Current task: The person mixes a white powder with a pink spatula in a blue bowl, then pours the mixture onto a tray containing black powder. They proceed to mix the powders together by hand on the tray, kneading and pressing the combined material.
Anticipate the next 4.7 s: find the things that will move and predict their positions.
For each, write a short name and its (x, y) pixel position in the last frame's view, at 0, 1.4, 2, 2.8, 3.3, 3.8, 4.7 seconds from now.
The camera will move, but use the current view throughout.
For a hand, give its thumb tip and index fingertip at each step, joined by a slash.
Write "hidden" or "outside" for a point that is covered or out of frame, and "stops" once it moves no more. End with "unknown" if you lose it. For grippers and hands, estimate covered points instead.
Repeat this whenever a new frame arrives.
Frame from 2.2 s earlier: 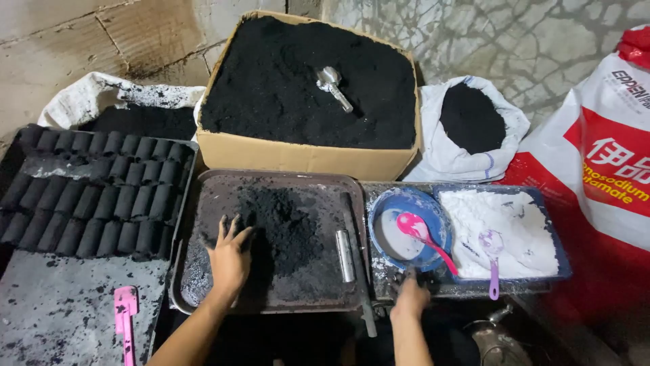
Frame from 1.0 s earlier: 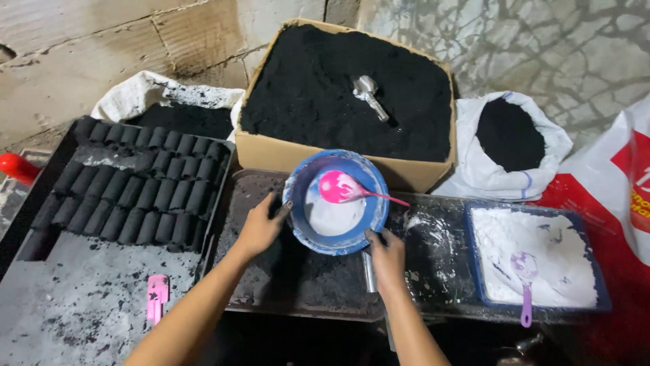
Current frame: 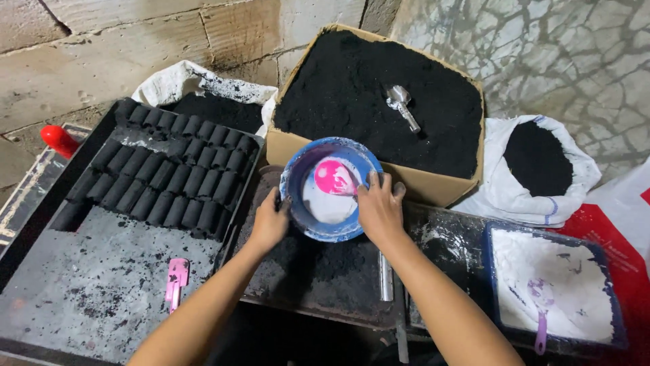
blue plastic bowl: (331, 189) (316, 182) (320, 183) (317, 185) (330, 191) (315, 188) (325, 191)
pink spoon-shaped spatula: (347, 184) (334, 203) (334, 188) (332, 200) (346, 171) (329, 215) (325, 186)
left hand: (293, 195)/(279, 183) (282, 211)/(260, 189) (282, 210)/(262, 187) (282, 213)/(263, 194) (288, 214)/(275, 195) (276, 212)/(262, 191) (286, 206)/(276, 190)
right hand: (363, 200)/(361, 193) (347, 230)/(344, 208) (349, 220)/(345, 196) (347, 226)/(343, 205) (363, 191)/(356, 175) (349, 226)/(340, 220) (348, 192)/(343, 194)

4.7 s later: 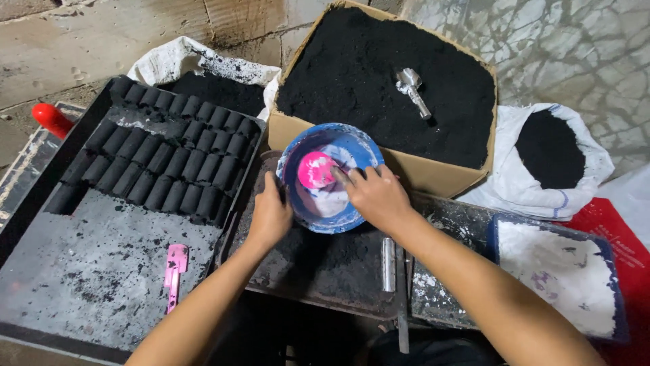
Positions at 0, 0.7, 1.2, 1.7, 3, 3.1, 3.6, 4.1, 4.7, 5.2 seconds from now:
blue plastic bowl: (330, 178) (329, 175) (325, 172) (317, 170) (322, 165) (326, 168) (326, 172) (329, 172) (337, 172) (331, 172)
pink spoon-shaped spatula: (331, 173) (350, 198) (352, 173) (334, 201) (332, 192) (336, 188) (335, 190) (341, 170) (327, 171) (340, 161)
left hand: (289, 192)/(278, 176) (295, 203)/(277, 178) (287, 201)/(268, 177) (284, 200)/(265, 179) (282, 193)/(270, 172) (282, 195)/(268, 172) (286, 198)/(268, 173) (293, 198)/(274, 171) stops
right hand: (354, 180)/(349, 182) (359, 226)/(361, 206) (363, 203)/(360, 179) (347, 230)/(344, 206) (348, 217)/(339, 196) (351, 216)/(342, 192) (354, 215)/(343, 194) (359, 196)/(350, 174) (349, 191)/(336, 174) (363, 172)/(348, 164)

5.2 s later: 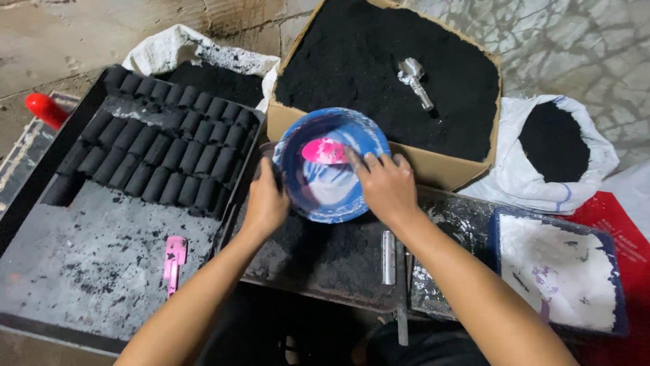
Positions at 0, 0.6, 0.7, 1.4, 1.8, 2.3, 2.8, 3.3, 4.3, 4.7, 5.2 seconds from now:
blue plastic bowl: (331, 165) (328, 168) (328, 166) (326, 155) (328, 157) (325, 160) (327, 155) (329, 158) (317, 150) (321, 149) (322, 149)
pink spoon-shaped spatula: (340, 154) (340, 175) (355, 157) (345, 182) (329, 175) (345, 186) (331, 182) (332, 181) (355, 151) (356, 150) (350, 169)
left hand: (286, 184)/(273, 162) (286, 185)/(272, 162) (286, 182)/(271, 158) (283, 176)/(267, 150) (282, 179)/(275, 162) (286, 178)/(277, 159) (280, 175)/(274, 160) (284, 177)/(277, 157) (264, 173)/(250, 143) (269, 171)/(256, 144) (269, 173)/(264, 149)
right hand: (364, 165)/(349, 156) (363, 186)/(365, 188) (378, 168)/(370, 166) (360, 203)/(356, 192) (351, 197)/(340, 182) (362, 188)/(351, 184) (355, 200)/(341, 186) (356, 190)/(347, 186) (378, 170)/(370, 159) (380, 168)/(371, 154) (370, 180)/(363, 176)

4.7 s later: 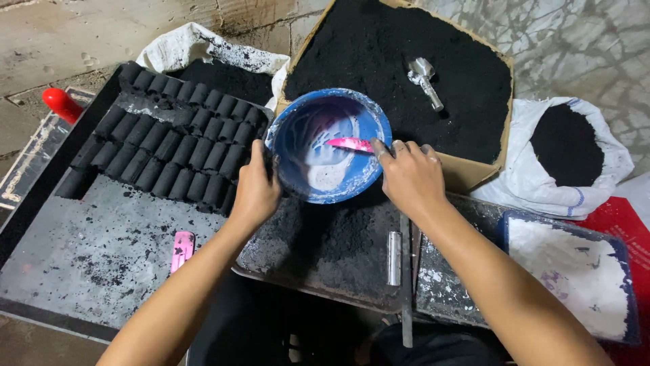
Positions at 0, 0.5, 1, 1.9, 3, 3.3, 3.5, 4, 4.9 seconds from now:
blue plastic bowl: (329, 145) (331, 145) (328, 152) (336, 157) (318, 165) (320, 161) (323, 161) (326, 155) (349, 148)
pink spoon-shaped spatula: (365, 146) (358, 166) (360, 151) (347, 178) (358, 167) (361, 166) (363, 165) (368, 160) (381, 162)
left hand: (277, 166)/(265, 138) (277, 168)/(273, 144) (279, 173)/(272, 147) (285, 181)/(281, 157) (267, 189)/(260, 163) (267, 184)/(257, 159) (268, 183)/(260, 159) (267, 183)/(264, 164) (286, 179)/(283, 163)
right hand: (388, 166)/(379, 151) (378, 177)/(370, 173) (374, 163)/(365, 154) (367, 191)/(357, 187) (382, 179)/(368, 169) (387, 180)/(371, 170) (389, 180)/(374, 167) (393, 179)/(384, 166) (408, 182)/(394, 167)

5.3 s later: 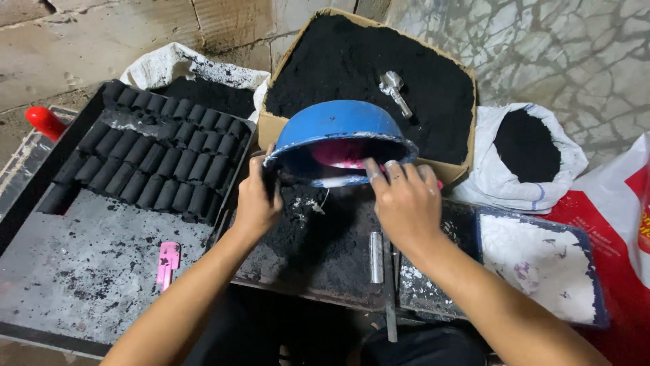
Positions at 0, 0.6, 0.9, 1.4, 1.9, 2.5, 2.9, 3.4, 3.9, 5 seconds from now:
blue plastic bowl: (340, 143) (325, 140) (330, 133) (326, 141) (333, 146) (333, 150) (349, 164) (437, 209) (448, 230) (445, 238)
pink spoon-shaped spatula: (360, 162) (351, 172) (351, 163) (347, 186) (342, 201) (342, 208) (384, 199) (437, 224) (439, 245) (455, 255)
left hand: (276, 174)/(273, 159) (262, 179)/(260, 159) (264, 176)/(262, 156) (262, 176)/(260, 159) (271, 181)/(267, 161) (274, 183)/(271, 163) (309, 194)/(295, 178) (403, 224)/(392, 217) (423, 249)/(417, 245) (298, 257)/(302, 201)
right hand: (381, 185)/(370, 170) (372, 195)/(359, 179) (366, 192)/(361, 178) (369, 212)/(363, 204) (362, 223)/(358, 216) (358, 226)/(353, 218) (399, 213)/(401, 210) (465, 225)/(466, 219) (487, 257)/(470, 231) (345, 254)/(332, 207)

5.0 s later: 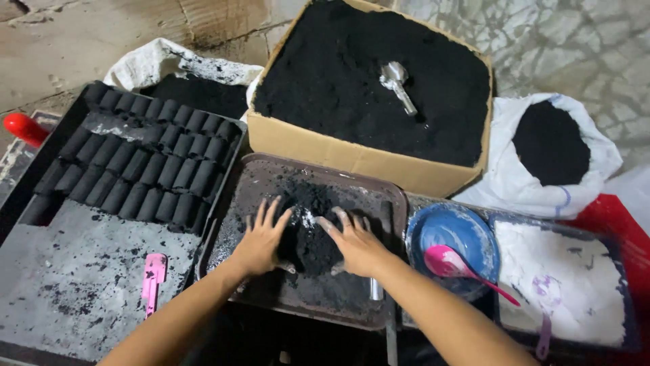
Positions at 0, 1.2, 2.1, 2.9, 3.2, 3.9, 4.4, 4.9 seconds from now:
left hand: (286, 271)/(291, 210) (290, 251)/(291, 201) (286, 221)/(296, 206) (298, 249)/(293, 205) (294, 237)/(300, 211) (279, 236)/(279, 196) (285, 240)/(290, 215) (290, 242)/(291, 215)
right hand: (334, 272)/(322, 218) (318, 222)/(314, 216) (319, 220)/(316, 210) (299, 229)/(327, 208) (305, 231)/(310, 217) (312, 214)/(318, 199) (299, 233)/(299, 224) (298, 231)/(318, 209)

